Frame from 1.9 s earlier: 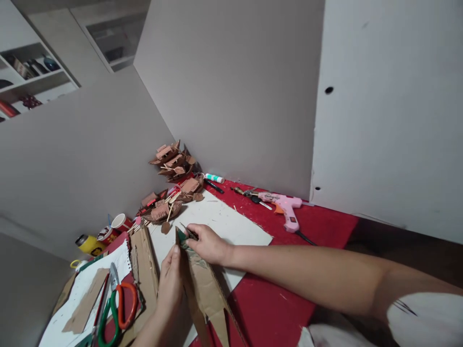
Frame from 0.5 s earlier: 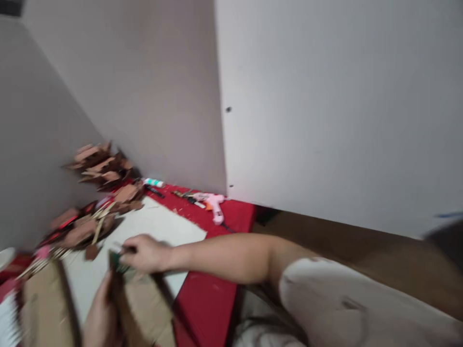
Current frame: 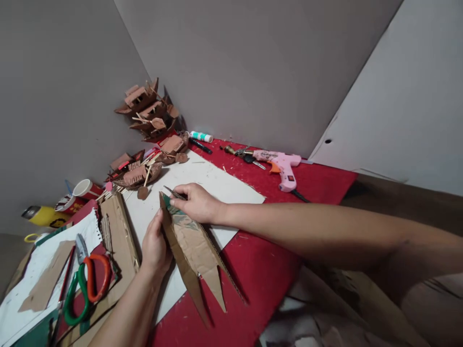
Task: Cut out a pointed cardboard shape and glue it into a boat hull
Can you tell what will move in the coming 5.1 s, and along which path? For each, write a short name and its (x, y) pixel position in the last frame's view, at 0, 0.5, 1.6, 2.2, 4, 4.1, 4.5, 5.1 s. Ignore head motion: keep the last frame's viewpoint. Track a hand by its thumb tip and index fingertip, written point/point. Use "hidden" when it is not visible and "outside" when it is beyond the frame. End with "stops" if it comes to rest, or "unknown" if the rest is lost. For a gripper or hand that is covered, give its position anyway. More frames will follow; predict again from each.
pointed cardboard boat hull: (194, 251) (196, 251) (196, 249) (191, 241) (193, 242) (192, 243) (193, 250) (189, 252)
pink hot glue gun: (282, 165) (282, 165) (282, 165) (272, 159) (195, 132) (193, 132) (189, 165) (189, 205)
left hand: (164, 210)/(170, 203) (167, 209)/(169, 200) (180, 216)/(171, 204) (180, 216)/(173, 207) (185, 217)/(173, 204) (184, 218)/(172, 205) (171, 219)/(163, 213) (160, 215)/(170, 210)
right hand: (172, 202)/(175, 208) (172, 201)/(175, 208) (222, 175)/(225, 170) (280, 174)/(282, 158) (179, 158)/(185, 151) (177, 158)/(183, 152) (171, 181)/(180, 190) (175, 221)/(172, 217)

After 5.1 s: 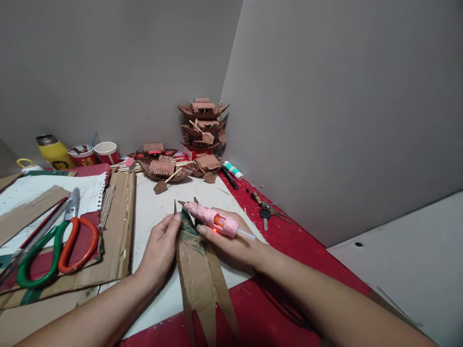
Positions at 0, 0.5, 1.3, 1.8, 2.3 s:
pointed cardboard boat hull: (198, 270) (189, 271) (154, 247) (157, 248) (151, 253)
pink hot glue gun: (216, 222) (225, 220) (267, 200) (260, 200) (261, 207)
left hand: (187, 216)/(192, 216) (181, 212)/(180, 217) (172, 209)/(188, 219) (168, 215)/(189, 206) (169, 205)/(186, 234)
right hand: (198, 230)/(192, 223) (208, 228)/(203, 230) (242, 210)/(211, 218) (233, 209)/(202, 199) (231, 221)/(204, 203)

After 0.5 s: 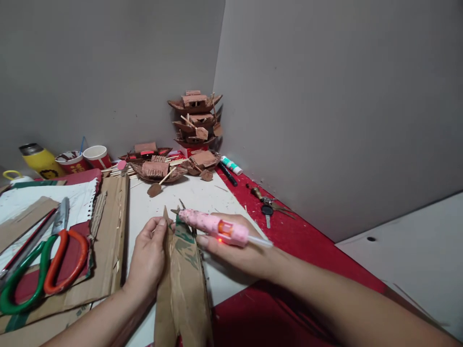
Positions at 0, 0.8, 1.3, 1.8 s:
pointed cardboard boat hull: (184, 284) (139, 266) (144, 267) (139, 271)
pink hot glue gun: (218, 228) (262, 208) (255, 208) (255, 216)
left hand: (174, 219)/(174, 224) (162, 218)/(179, 228) (158, 225)/(180, 214) (160, 213)/(178, 246)
right hand: (201, 237)/(197, 238) (235, 220)/(203, 227) (225, 219)/(193, 206) (223, 232)/(194, 211)

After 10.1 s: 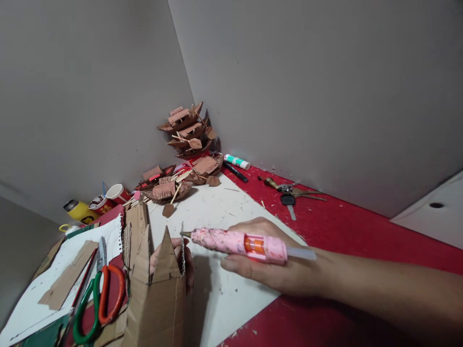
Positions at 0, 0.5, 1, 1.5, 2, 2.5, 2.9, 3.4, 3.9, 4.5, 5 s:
pointed cardboard boat hull: hidden hidden (168, 293) (203, 309) (230, 320) (241, 324) (241, 320) (243, 320) (248, 321) stops
pink hot glue gun: (242, 245) (227, 222) (223, 232) (223, 219) stops
right hand: (220, 263)/(201, 251) (219, 234)/(236, 238) (225, 238)/(224, 219) (200, 262)/(194, 235) (216, 256)/(217, 250) (220, 247)/(224, 255) stops

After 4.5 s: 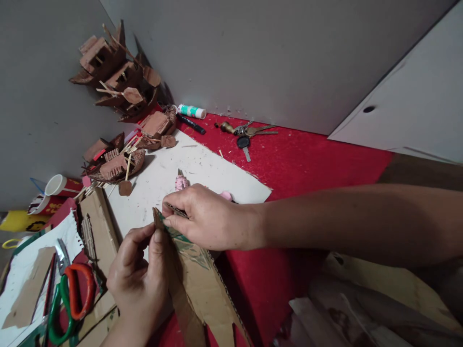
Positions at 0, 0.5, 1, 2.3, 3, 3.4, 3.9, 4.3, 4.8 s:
pointed cardboard boat hull: (200, 283) (199, 283) (200, 284) (201, 289) (193, 274) (190, 272) (195, 271) (197, 273) (201, 275)
left hand: (162, 237)/(156, 228) (157, 238)/(156, 230) (158, 235)/(159, 230) (159, 234)/(150, 214) (158, 232)/(155, 228) (157, 233)/(156, 232) (160, 236)/(158, 234) (162, 238)/(159, 234) (162, 239)/(163, 238)
right hand: (170, 218)/(174, 227) (167, 219)/(172, 227) (167, 220)/(172, 228) (165, 217)/(168, 224) (165, 203)/(166, 207) (171, 227)/(173, 225) stops

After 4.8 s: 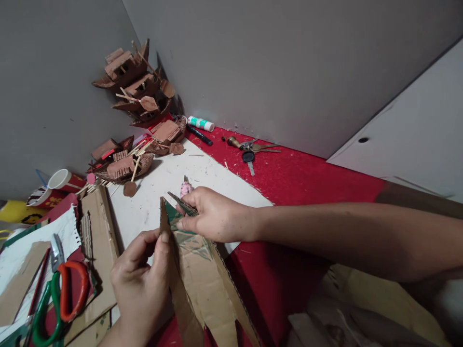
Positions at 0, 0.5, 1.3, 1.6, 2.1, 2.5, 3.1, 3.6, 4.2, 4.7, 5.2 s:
pointed cardboard boat hull: (203, 280) (207, 280) (207, 277) (211, 286) (182, 274) (163, 279) (138, 310) (139, 327) (143, 329) (145, 325) (146, 324)
pink hot glue gun: (187, 189) (187, 189) (187, 189) (187, 189) (187, 189) (195, 209) (233, 158) (218, 195) (222, 199) stops
left hand: (167, 240)/(167, 239) (167, 239)/(167, 240) (135, 218)/(131, 219) (154, 222)/(154, 212) (138, 222)/(136, 217) (132, 222)/(130, 218) (132, 231)/(137, 222) (146, 256)/(147, 245) (153, 263)/(152, 254) (156, 259)/(155, 252) (154, 258)/(155, 253)
right hand: (180, 228)/(179, 226) (180, 226)/(177, 227) (180, 227)/(182, 228) (182, 238)/(186, 238) (170, 209)/(173, 206) (202, 219)/(205, 206) (212, 195)/(206, 191) (198, 209)/(194, 217) (206, 221)/(214, 226) (205, 221)/(209, 223) (206, 219)/(201, 223)

